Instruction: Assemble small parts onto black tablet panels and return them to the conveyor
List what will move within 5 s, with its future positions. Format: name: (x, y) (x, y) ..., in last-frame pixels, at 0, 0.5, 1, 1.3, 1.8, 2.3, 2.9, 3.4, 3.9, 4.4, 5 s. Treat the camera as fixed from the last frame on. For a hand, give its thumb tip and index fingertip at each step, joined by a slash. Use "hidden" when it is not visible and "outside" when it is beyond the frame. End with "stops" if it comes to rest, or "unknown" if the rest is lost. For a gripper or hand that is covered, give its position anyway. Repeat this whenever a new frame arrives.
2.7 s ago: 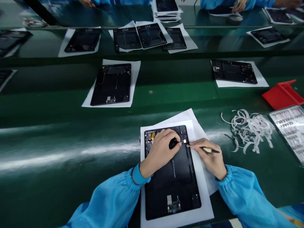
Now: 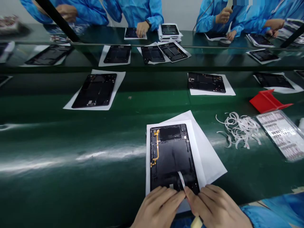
black tablet panel with white sheet: (172, 160) (172, 160) (172, 160) (172, 160) (172, 160) (172, 160) (172, 160) (177, 165) (136, 100) (134, 85) (118, 85)
black tablet panel with white sheet: (206, 82) (206, 82) (206, 82) (206, 82) (206, 82) (206, 82) (206, 82) (206, 82) (206, 82) (170, 76) (201, 25)
black tweezers with cream grip: (197, 222) (208, 155) (249, 142) (204, 166) (193, 171) (194, 172) (184, 153) (192, 156) (208, 94) (193, 88) (215, 65)
white backing strip: (181, 180) (189, 171) (240, 136) hidden hidden hidden hidden hidden hidden hidden hidden
right hand: (199, 206)/(186, 191) (201, 156)/(197, 158) (245, 138)/(245, 135) (207, 157)/(201, 152) (193, 163)/(184, 157) (191, 163)/(184, 156) (180, 149)/(175, 141) (188, 148)/(182, 142) (207, 95)/(205, 96) (191, 90)/(194, 89) (221, 68)/(222, 48)

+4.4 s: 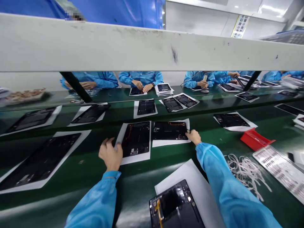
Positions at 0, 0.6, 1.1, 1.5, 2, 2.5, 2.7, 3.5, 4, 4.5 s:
black tablet panel with white sheet: (136, 139) (128, 154) stops
black tablet panel with white sheet: (170, 130) (191, 122) hidden outside outside stops
black tweezers with cream grip: (189, 132) (203, 123) outside (204, 181) (231, 214) (228, 220) (228, 219) (221, 212) (225, 210) (238, 207)
left hand: (122, 143)/(117, 139) (154, 173)/(151, 163) outside/(181, 216) outside/(168, 226) (188, 219)/(185, 201) (196, 210)/(196, 212) (195, 211)/(194, 215) (195, 210)/(195, 216) (194, 209)/(196, 211) (187, 216)/(186, 209)
right hand: (187, 133)/(190, 132) (208, 126)/(205, 113) (266, 211)/(241, 206) (199, 185)/(197, 180) (215, 212)/(216, 214) (211, 217)/(212, 220) (211, 215)/(212, 219) (206, 212)/(207, 215) (210, 210)/(212, 214) (230, 199)/(222, 208)

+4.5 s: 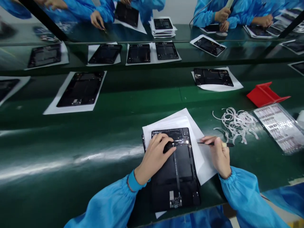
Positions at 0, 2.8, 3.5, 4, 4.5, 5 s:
black tweezers with cream grip: (221, 144) (252, 132) (192, 169) (192, 169) (190, 181) (191, 151)
white backing strip: (176, 165) (241, 129) hidden hidden hidden hidden
left hand: (174, 147)/(174, 143) outside/(170, 222) (178, 144)/(177, 144) (179, 143)/(176, 145) (177, 142)/(176, 138) (150, 182)/(150, 182)
right hand: (216, 139)/(206, 145) (250, 130)/(250, 125) (193, 165)/(185, 160) (192, 164)/(185, 160) (190, 170)/(177, 166) (190, 151)/(181, 144)

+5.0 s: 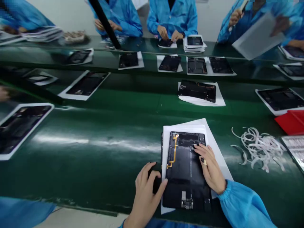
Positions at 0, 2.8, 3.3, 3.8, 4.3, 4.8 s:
black tablet panel with white sheet: (188, 171) (165, 92) (156, 91) stops
black tablet panel with white sheet: (197, 91) hidden hidden (194, 171) (179, 183) (178, 182)
black tweezers with cream grip: (204, 161) hidden hidden hidden (228, 156) (223, 176)
left hand: (160, 179)/(159, 179) (165, 81)/(165, 78) (173, 111)/(173, 109) (166, 164)/(178, 159) (159, 176)/(154, 159) (198, 160)/(198, 159)

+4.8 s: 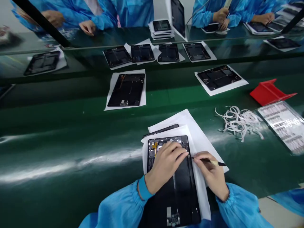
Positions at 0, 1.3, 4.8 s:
black tweezers with cream grip: (213, 162) (204, 159) (256, 132)
white backing strip: (174, 182) (174, 182) (245, 128)
left hand: (186, 154)/(186, 152) (180, 153)/(180, 157) (165, 207)/(177, 212)
right hand: (195, 159)/(195, 160) (190, 156)/(189, 158) (252, 129)/(253, 124)

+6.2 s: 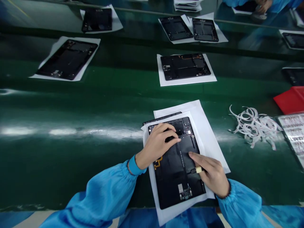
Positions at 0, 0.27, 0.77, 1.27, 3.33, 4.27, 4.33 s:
black tablet panel with white sheet: (176, 162) (176, 162) (176, 162) (177, 161) (148, 63) stops
black tablet panel with white sheet: (185, 67) (185, 67) (185, 67) (171, 64) (174, 164) stops
black tweezers with cream grip: (198, 170) (199, 191) (192, 161) (206, 166) (204, 139) (208, 136) (208, 136)
left hand: (179, 139)/(177, 140) (179, 139)/(178, 135) (165, 123)/(164, 121) (151, 75)/(147, 74) (123, 178)/(131, 162) (180, 132)/(181, 135) (178, 134)/(179, 136)
right hand: (204, 166)/(188, 153) (200, 175)/(185, 163) (198, 154)/(182, 143) (200, 166)/(203, 169) (191, 145)/(190, 139) (192, 134)/(192, 136) (191, 134)/(192, 134)

